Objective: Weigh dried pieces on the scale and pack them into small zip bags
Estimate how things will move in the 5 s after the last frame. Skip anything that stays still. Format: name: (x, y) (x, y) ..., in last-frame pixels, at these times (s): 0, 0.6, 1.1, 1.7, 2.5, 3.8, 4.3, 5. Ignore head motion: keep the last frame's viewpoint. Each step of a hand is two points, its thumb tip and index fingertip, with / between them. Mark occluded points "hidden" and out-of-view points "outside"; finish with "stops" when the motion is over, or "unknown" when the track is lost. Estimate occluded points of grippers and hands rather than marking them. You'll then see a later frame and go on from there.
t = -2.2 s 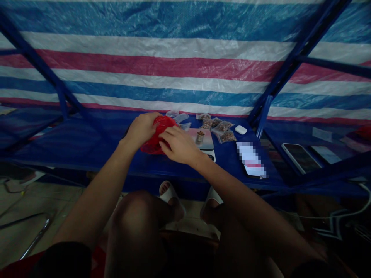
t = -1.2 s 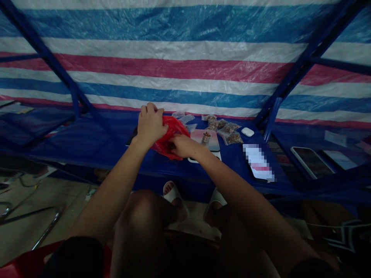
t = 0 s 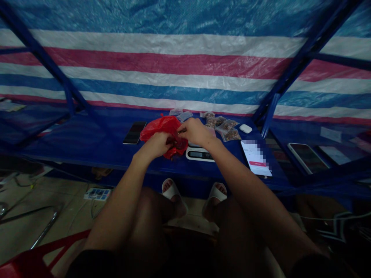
right hand: (182, 134)/(178, 137) (208, 130)/(203, 130) (207, 130)/(202, 128) (209, 126)/(201, 127) (204, 124)/(199, 124) (201, 132)/(204, 127) (206, 128)/(207, 128) (221, 126)/(218, 127)

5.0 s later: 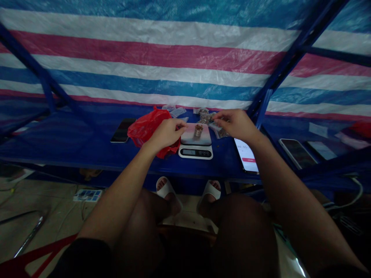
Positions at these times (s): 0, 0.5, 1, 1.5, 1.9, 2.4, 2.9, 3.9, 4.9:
left hand: (184, 128)/(189, 129) (182, 131)/(185, 132) (178, 130)/(180, 134) (176, 131)/(179, 134) (176, 132)/(179, 135) (164, 139)/(170, 140) (161, 147)/(166, 137) (163, 149)/(168, 145) (167, 144)/(170, 142)
right hand: (214, 123)/(211, 123) (220, 147)/(216, 149) (218, 138)/(216, 139) (199, 124)/(197, 125) (199, 125)/(196, 127) (192, 121)/(185, 120) (169, 143)/(166, 145) (172, 139)/(165, 143) (198, 124)/(197, 122)

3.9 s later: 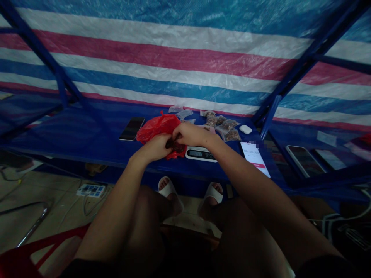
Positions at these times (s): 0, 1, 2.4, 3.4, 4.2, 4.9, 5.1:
left hand: (171, 148)/(176, 145) (175, 144)/(178, 142) stops
right hand: (181, 140)/(174, 143) (207, 126)/(206, 124) (216, 139)/(218, 142) (210, 135)/(207, 136) (209, 128)/(206, 130) (210, 126)/(208, 126) (211, 127)/(208, 126)

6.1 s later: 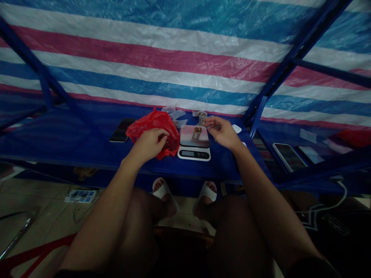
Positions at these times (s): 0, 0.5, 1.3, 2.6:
small empty clear zip bag: (181, 123) (182, 122) (182, 121) (189, 133)
left hand: (167, 137)/(171, 138) (186, 125)/(191, 116) (178, 127)/(185, 121) (192, 137)/(194, 124)
right hand: (207, 130)/(202, 122) (205, 137)/(199, 127) (198, 136)/(196, 130) (195, 134)/(194, 125)

